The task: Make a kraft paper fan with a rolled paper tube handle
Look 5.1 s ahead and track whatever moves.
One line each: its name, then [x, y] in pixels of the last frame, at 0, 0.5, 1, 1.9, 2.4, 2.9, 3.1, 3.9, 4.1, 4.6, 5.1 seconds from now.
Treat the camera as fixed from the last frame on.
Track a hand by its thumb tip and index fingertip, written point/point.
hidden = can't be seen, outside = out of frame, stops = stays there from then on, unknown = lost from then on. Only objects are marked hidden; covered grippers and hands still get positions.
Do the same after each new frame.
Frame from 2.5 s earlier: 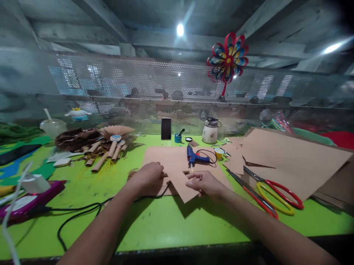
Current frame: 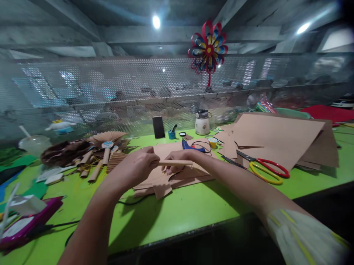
folded kraft paper fan with tube handle: [157, 162] [159, 165] [160, 168] [160, 175] [159, 180] [157, 184] [156, 186] [154, 188] [155, 188] [165, 185] [174, 184]
left hand: [159, 163]/[160, 166] [158, 165]/[160, 168] [158, 169]/[161, 170] [159, 176]/[161, 175] [158, 179]/[159, 180] [158, 183]/[158, 187] [157, 184]/[157, 189] [158, 190]/[157, 190] [158, 188]/[157, 190] [167, 185]/[165, 188] [175, 185]/[173, 187]
right hand: [172, 177]/[163, 173] [173, 183]/[171, 178] [174, 179]/[175, 176] [187, 170]/[189, 169] unknown

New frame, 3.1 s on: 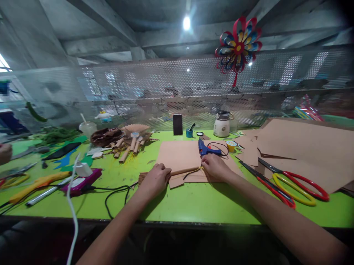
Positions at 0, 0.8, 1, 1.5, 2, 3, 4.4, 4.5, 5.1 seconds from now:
folded kraft paper fan with tube handle: [171, 174] [171, 175] [171, 176] [179, 176] [188, 176] [185, 175] stops
left hand: [172, 173]/[170, 178] [172, 179]/[171, 179] [172, 177]/[171, 179] [179, 176]/[178, 178] [187, 178]/[185, 180] [182, 176]/[181, 179] stops
right hand: [203, 163]/[202, 164] [176, 166]/[175, 159] [174, 164]/[172, 161] [184, 163]/[181, 164] [194, 165]/[190, 166] [192, 165]/[189, 166] [213, 184]/[210, 187] [210, 183]/[207, 185] [194, 174]/[194, 173]

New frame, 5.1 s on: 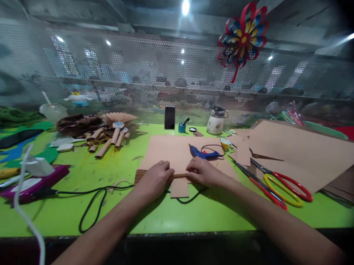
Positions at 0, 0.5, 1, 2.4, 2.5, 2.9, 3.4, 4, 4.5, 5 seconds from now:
right hand: [187, 174]/[187, 173] [188, 180]/[189, 176] [200, 156]/[201, 150] [198, 176]/[197, 171] [193, 179]/[194, 175] [192, 176]/[194, 178] [189, 182]/[188, 182] [183, 197]/[182, 198] [182, 198]/[184, 202] [181, 195]/[182, 198]

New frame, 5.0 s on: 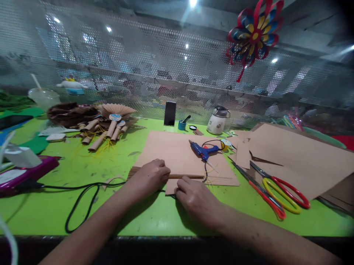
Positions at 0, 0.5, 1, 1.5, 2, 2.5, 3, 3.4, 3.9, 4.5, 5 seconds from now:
small kraft paper strip: [172, 186] [173, 183] [173, 172] [177, 172] [175, 174] stops
left hand: [168, 175]/[165, 181] [168, 175]/[167, 181] [166, 174]/[165, 180] [168, 175]/[172, 174] [171, 174]/[170, 178] [171, 175]/[169, 179] [170, 175]/[167, 180] [173, 174]/[171, 176] stops
right hand: [179, 196]/[179, 199] [181, 187]/[180, 192] [179, 167]/[177, 168] [177, 166]/[176, 168] [178, 166]/[179, 166] [177, 175]/[179, 173] [177, 176]/[179, 174] [176, 176]/[178, 174] [177, 174]/[179, 173] [177, 175]/[180, 173] [178, 173]/[181, 175]

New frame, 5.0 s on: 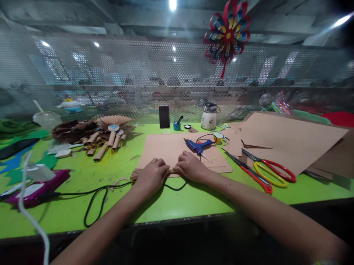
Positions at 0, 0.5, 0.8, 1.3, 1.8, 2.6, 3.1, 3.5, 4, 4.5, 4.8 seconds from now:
small kraft paper strip: [172, 170] [172, 169] [172, 168] [172, 166] [172, 162] [172, 161] [173, 153] [174, 148] [173, 149] [176, 151] [174, 152]
folded kraft paper fan with tube handle: [170, 171] [170, 170] [170, 168] [169, 166] [170, 162] [170, 162] [164, 149] [165, 146] stops
left hand: [172, 171]/[171, 172] [171, 170]/[170, 173] [169, 166]/[167, 170] [170, 167]/[167, 170] [170, 164]/[169, 163] [168, 163]/[170, 163] [173, 154]/[174, 156] [174, 146]/[175, 146] [173, 150]/[172, 146] stops
right hand: [174, 168]/[179, 170] [175, 172]/[179, 172] [174, 170]/[178, 170] [175, 167]/[177, 166] [177, 165]/[179, 165] [177, 163]/[179, 163] [179, 156]/[178, 157] [180, 157]/[174, 153] [180, 158]/[174, 151] [181, 159]/[178, 156] [181, 160]/[180, 157]

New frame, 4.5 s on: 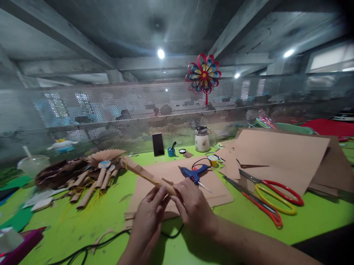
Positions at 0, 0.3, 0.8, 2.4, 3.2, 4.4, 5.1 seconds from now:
small kraft paper strip: [169, 188] [167, 189] [168, 189] [158, 186] [168, 196] stops
folded kraft paper fan with tube handle: [158, 182] [157, 183] [159, 184] [149, 181] [167, 188] stops
blue hot glue gun: [192, 174] [192, 174] [192, 174] [196, 161] [196, 175] stops
left hand: [167, 187]/[167, 182] [165, 186]/[166, 182] [166, 186]/[166, 183] [155, 184]/[156, 180] [169, 191]/[171, 188] [169, 192]/[171, 190] [170, 191]/[172, 191]
right hand: [176, 198]/[171, 194] [176, 199]/[175, 195] [176, 200]/[176, 202] [195, 169]/[192, 168] [201, 179]/[205, 193] [199, 182]/[208, 194] [198, 182]/[207, 192]

